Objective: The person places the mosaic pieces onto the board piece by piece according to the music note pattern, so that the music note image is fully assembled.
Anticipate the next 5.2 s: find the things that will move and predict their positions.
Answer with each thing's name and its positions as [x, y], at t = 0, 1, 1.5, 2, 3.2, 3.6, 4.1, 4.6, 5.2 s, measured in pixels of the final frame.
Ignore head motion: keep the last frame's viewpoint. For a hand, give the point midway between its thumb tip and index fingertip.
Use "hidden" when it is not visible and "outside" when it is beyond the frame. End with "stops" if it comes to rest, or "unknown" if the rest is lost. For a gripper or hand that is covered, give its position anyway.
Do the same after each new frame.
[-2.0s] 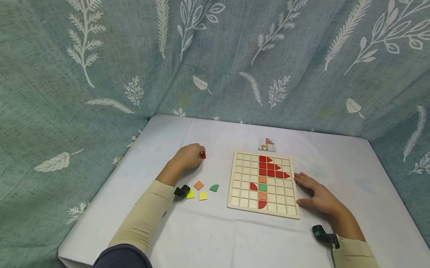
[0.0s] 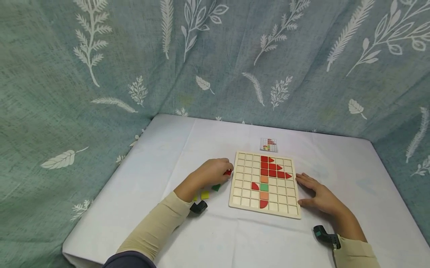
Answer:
red quarter-circle tile: [228, 172] [246, 182] [248, 185] stops
left hand: [223, 174] [239, 185] [238, 185] [239, 186] [234, 181] [216, 177] [200, 175] [193, 183] [194, 185]

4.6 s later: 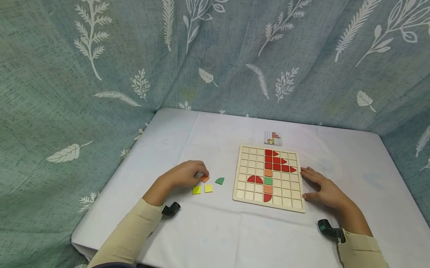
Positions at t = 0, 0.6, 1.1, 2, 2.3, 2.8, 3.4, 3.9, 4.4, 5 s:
orange square tile: [205, 179] [206, 179] [217, 179] [242, 186] [247, 188] [250, 187] stops
left hand: [196, 177] [197, 179] [208, 179] [234, 186] [238, 188] [241, 190] [242, 190] [238, 187] [218, 179] [206, 185]

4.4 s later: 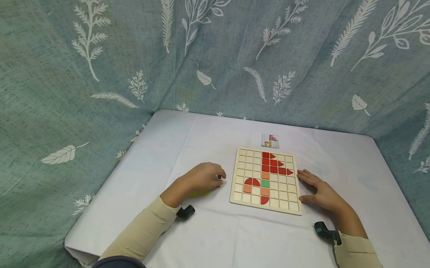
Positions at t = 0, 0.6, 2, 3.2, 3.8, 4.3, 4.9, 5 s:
yellow square tile: [205, 192] [207, 192] [244, 186] [259, 191] stops
left hand: [215, 181] [203, 187] [236, 187] [250, 192] [250, 192] [249, 192] [233, 187] [228, 186]

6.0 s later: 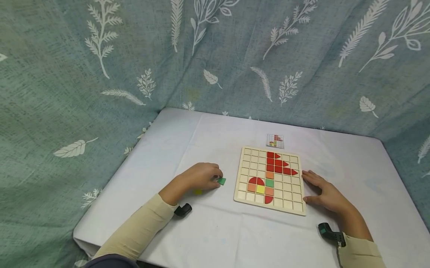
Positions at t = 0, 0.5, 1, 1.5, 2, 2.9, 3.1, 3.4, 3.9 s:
green quarter-circle tile: [222, 182] [230, 180] [242, 191] [246, 195] [247, 201] [253, 197] stops
left hand: [213, 182] [223, 184] [233, 193] [238, 196] [237, 200] [243, 197] stops

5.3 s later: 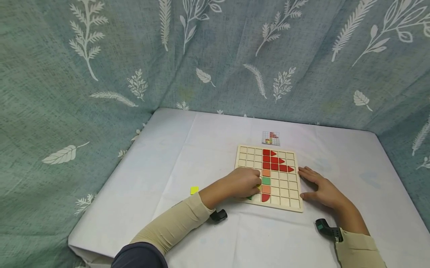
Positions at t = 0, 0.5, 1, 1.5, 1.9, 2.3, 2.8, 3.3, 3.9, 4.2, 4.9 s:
yellow square tile: [194, 191] [194, 190] [194, 190] [195, 189] [196, 189] [214, 189] [243, 195] [257, 198] stops
left hand: [249, 189] [228, 181] [202, 182] [191, 190] [191, 191] [207, 190] [235, 196] [247, 200] stops

